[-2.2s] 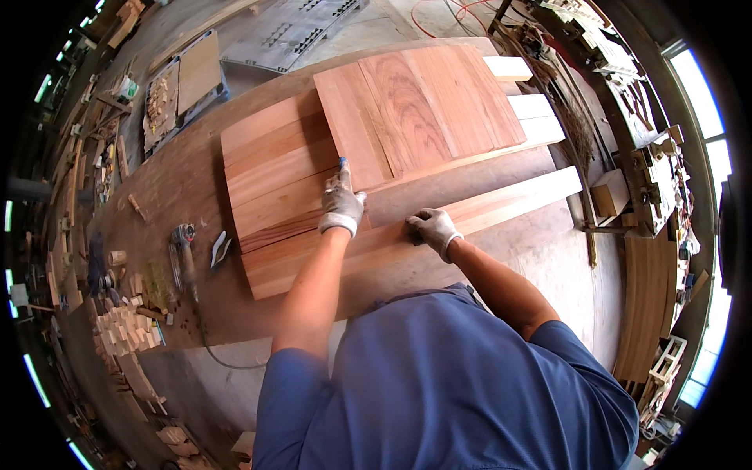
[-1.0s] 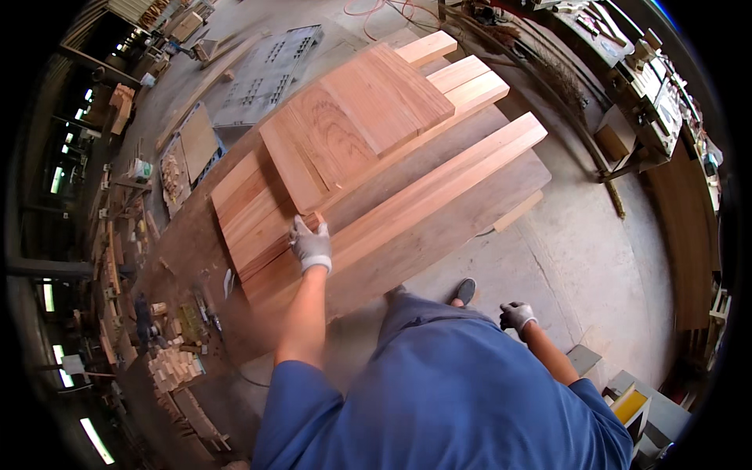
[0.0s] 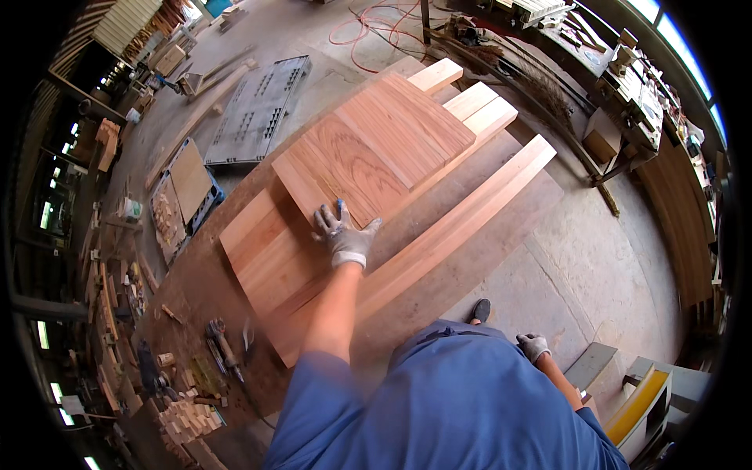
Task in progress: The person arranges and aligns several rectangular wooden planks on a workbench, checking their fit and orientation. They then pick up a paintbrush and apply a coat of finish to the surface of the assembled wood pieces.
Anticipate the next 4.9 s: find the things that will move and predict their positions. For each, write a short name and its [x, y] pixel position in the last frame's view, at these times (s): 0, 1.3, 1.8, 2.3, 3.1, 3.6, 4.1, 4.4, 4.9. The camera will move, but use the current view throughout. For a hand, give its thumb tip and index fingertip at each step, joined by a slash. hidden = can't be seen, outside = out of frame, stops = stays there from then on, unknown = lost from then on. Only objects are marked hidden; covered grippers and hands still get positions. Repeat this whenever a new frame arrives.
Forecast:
left hand: [378, 223]/[340, 202] [408, 242]/[385, 218] [460, 261]/[450, 231] [490, 209]/[481, 180] [517, 192]/[510, 172] [523, 239]/[521, 223] [567, 293]/[566, 288] [570, 282]/[567, 282] [581, 289]/[588, 280]
right hand: [518, 335]/[517, 339] [512, 350]/[509, 355] [521, 346]/[520, 349] [524, 358]/[516, 363] [495, 365]/[486, 369] [517, 363]/[508, 363] [589, 275]/[593, 274] [588, 267]/[592, 269] [599, 276]/[600, 281]

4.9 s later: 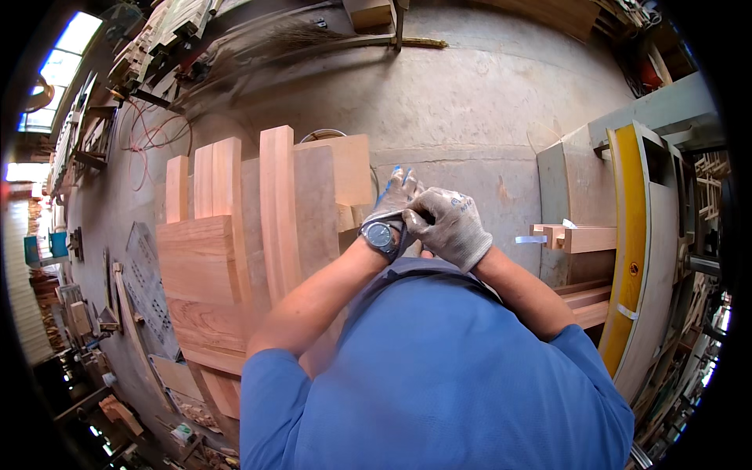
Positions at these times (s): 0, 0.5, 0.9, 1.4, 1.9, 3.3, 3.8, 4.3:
left hand: [423, 218]/[426, 197] [433, 220]/[436, 186] [436, 216]/[438, 180] [403, 210]/[399, 195] [395, 133]/[396, 125] [337, 77]/[333, 79] [408, 175]/[404, 180] [428, 161]/[427, 165]
right hand: [409, 214]/[418, 214] [414, 217]/[425, 216] [417, 224]/[428, 223] [384, 243]/[396, 227] [370, 159]/[382, 154] [368, 68]/[373, 72] outside outside

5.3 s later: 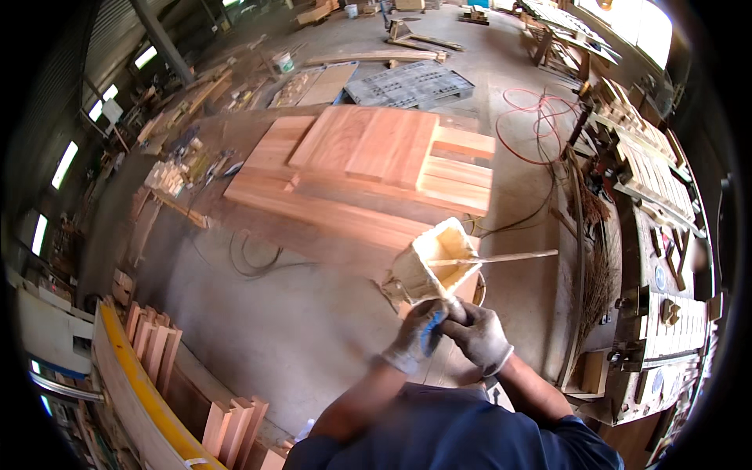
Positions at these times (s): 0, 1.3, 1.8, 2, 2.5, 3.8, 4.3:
glue roller with hopper and handle: [432, 266] [399, 168] [359, 104] [356, 102] [472, 164] [391, 145] [370, 194]
left hand: [441, 306]/[453, 306] [300, 187]/[293, 182] [315, 169]/[310, 156] [313, 169]/[309, 158] [306, 168]/[303, 157] [313, 167]/[308, 156] [312, 165]/[310, 155]
right hand: [442, 325]/[442, 308] [374, 165]/[378, 183] [338, 104]/[344, 114] [335, 101]/[340, 102] [442, 147]/[453, 160] [347, 137]/[353, 149] [324, 178]/[326, 190]

